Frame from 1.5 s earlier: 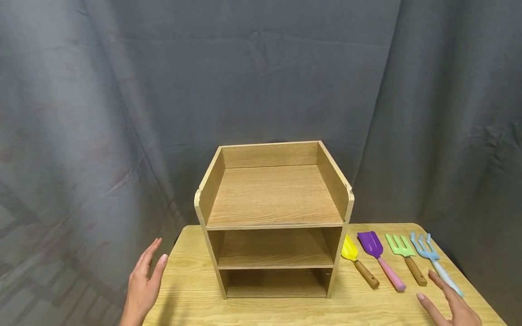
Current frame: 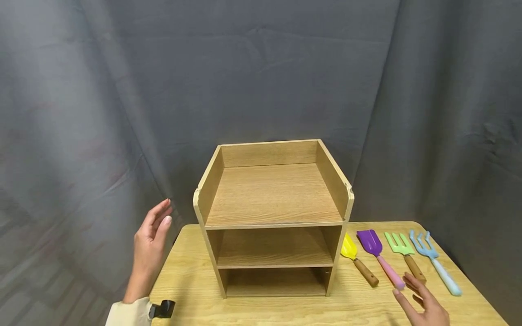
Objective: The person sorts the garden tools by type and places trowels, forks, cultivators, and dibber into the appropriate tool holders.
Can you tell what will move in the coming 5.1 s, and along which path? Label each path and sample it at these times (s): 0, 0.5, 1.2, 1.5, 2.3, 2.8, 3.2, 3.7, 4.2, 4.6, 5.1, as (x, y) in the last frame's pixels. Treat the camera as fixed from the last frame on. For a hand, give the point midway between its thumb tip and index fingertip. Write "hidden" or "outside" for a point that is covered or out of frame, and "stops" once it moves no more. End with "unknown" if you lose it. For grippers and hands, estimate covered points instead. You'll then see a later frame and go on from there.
left hand: (168, 211) (172, 199) (180, 188) (184, 188) (195, 189) (198, 189) stops
right hand: (407, 284) (397, 284) (391, 282) (390, 282) (386, 284) (383, 280) (382, 280) (379, 280) stops

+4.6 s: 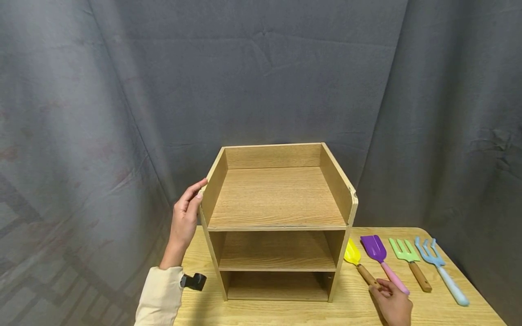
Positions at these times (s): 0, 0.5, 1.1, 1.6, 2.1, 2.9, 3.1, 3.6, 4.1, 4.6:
yellow trowel with wooden handle: (359, 264) (359, 265) (360, 266) (363, 263) (366, 261) (367, 255) (367, 253) (370, 251) (378, 245) (385, 240)
right hand: (380, 288) (379, 286) (380, 286) (382, 283) (386, 283) (388, 278) (389, 275) (393, 273) (401, 268) (413, 264)

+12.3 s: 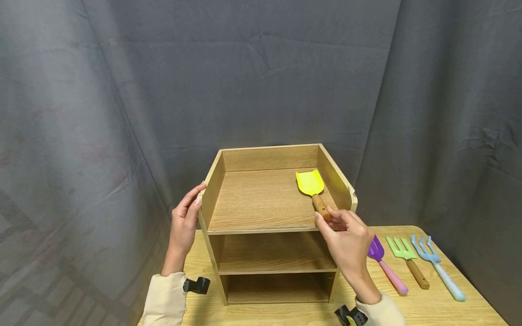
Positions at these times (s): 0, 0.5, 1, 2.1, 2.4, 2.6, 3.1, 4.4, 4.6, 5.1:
right hand: (327, 215) (326, 214) (324, 212) (323, 212) (323, 213) (326, 212) (328, 212) (355, 218) (359, 218) (370, 219)

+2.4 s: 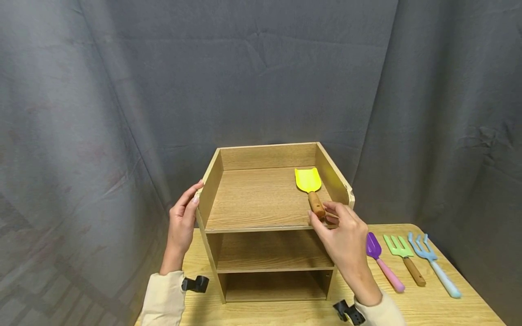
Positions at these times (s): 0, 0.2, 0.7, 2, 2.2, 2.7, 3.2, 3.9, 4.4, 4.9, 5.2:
right hand: (321, 211) (324, 210) (326, 210) (353, 216) (357, 217) (368, 217) (376, 218) (387, 222) (388, 230) (395, 237) (395, 240)

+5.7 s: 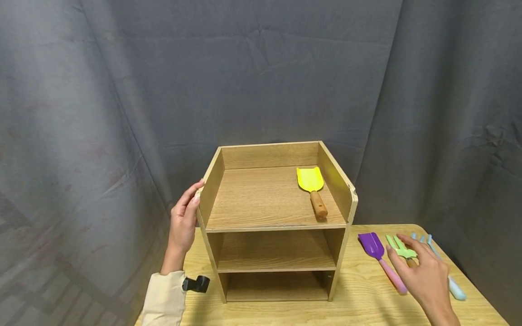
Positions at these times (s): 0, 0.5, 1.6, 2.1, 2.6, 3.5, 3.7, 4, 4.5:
right hand: (401, 245) (399, 251) (401, 267) (403, 271) (407, 275) (409, 288) stops

